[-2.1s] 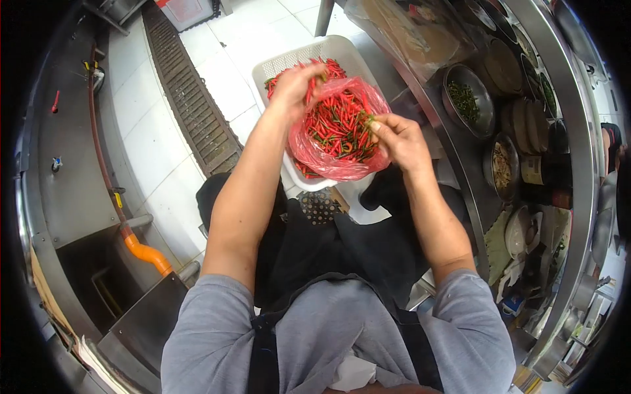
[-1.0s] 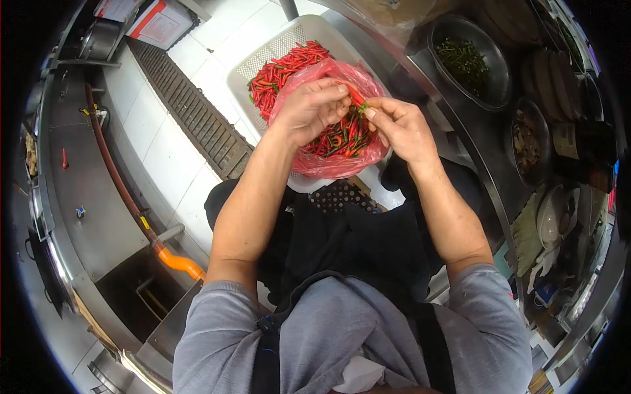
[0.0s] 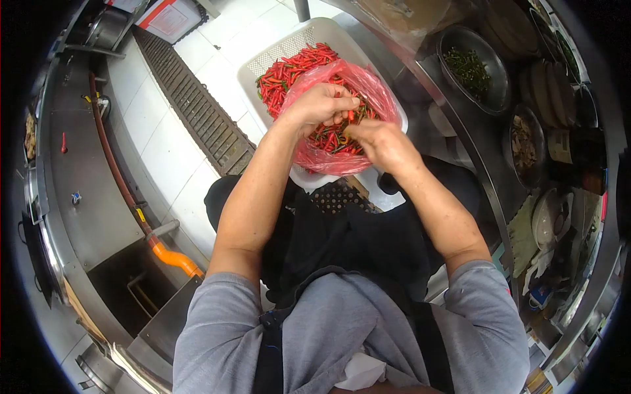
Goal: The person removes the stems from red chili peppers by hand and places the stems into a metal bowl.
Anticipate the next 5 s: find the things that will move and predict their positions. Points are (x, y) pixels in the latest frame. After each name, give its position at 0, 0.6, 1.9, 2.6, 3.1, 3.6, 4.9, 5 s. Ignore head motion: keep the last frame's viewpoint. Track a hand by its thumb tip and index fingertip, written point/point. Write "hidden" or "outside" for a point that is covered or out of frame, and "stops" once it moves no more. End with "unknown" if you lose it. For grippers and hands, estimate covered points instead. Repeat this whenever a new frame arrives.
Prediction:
left hand: (357, 97)/(352, 104) (299, 79)/(305, 73) (269, 121)/(280, 108) (334, 98)/(333, 107) (293, 77)/(290, 79) (282, 84)/(280, 73) (343, 95)/(344, 103) (346, 95)/(347, 105)
right hand: (357, 135)/(350, 127) (499, 70)/(503, 63) (330, 112)/(330, 110) (347, 121)/(344, 116) (432, 82)/(434, 70) (373, 98)/(376, 85) (353, 113)/(352, 113) (349, 119)/(349, 113)

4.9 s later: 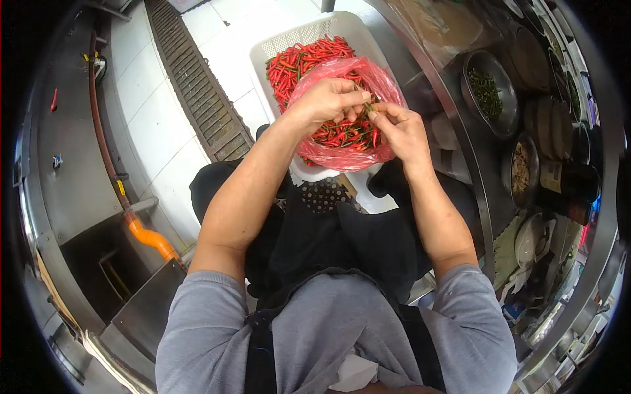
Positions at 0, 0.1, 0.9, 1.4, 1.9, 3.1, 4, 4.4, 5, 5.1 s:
left hand: (368, 92)/(365, 100) (370, 93)/(367, 103) (374, 103)/(379, 113) (383, 107)/(380, 115) (336, 57)/(343, 68) (366, 103)/(370, 98) (382, 105)/(379, 106) (377, 94)/(377, 96) (380, 105)/(381, 102) (382, 103)/(381, 104)
right hand: (372, 112)/(370, 112) (369, 117)/(369, 111) (391, 110)/(388, 106) (393, 111)/(387, 108) (517, 102)/(523, 89) (384, 115)/(382, 116) (390, 118)/(388, 114) (389, 118)/(383, 118) (388, 121)/(383, 125) (385, 123)/(381, 124)

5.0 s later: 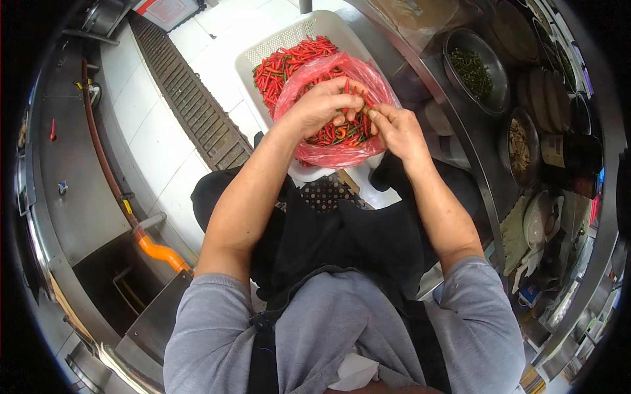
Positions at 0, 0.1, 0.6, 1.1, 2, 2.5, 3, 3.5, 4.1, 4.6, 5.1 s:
red chili pepper: hidden hidden hidden hidden (374, 106) (386, 93) (367, 99) (365, 100) (357, 100) (355, 104) hidden
handful of red chili peppers: hidden hidden hidden hidden (345, 116) (357, 102) (346, 89) (344, 87) (344, 102) (342, 107) (267, 49)
green chili stems: hidden hidden hidden hidden hidden hidden hidden hidden (364, 112) (358, 114) (474, 85)
left hand: (362, 98)/(363, 94) (364, 96)/(364, 97) (321, 61)/(322, 65) (314, 61)/(315, 63) (357, 102)/(358, 103) (370, 98)/(370, 99) (362, 93)/(360, 92) (362, 92)/(359, 92) (351, 85)/(356, 88) (357, 89)/(354, 93) (278, 49)/(275, 49)
right hand: (373, 113)/(369, 118) (371, 115)/(367, 117) (510, 78)/(515, 70) (324, 134)/(329, 126) (371, 108)/(369, 104) (387, 97)/(388, 90) (378, 103)/(377, 98) (381, 104)/(378, 100) (368, 113)/(362, 110) (367, 115)/(363, 106) (474, 94)/(473, 83)

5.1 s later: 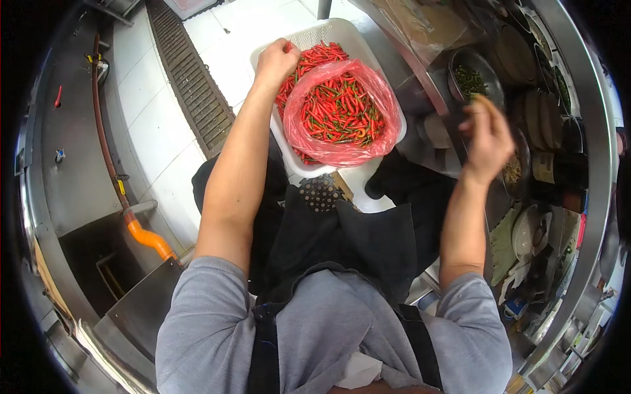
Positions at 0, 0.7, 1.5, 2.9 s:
red chili pepper: hidden hidden (368, 105) (386, 103)
left hand: (297, 47)/(294, 47) (296, 69)/(296, 56) (316, 82)/(319, 71) (382, 116)/(379, 115)
right hand: (474, 104)/(474, 95) (356, 96)/(349, 84) (376, 112)/(374, 104) (390, 101)/(384, 97)

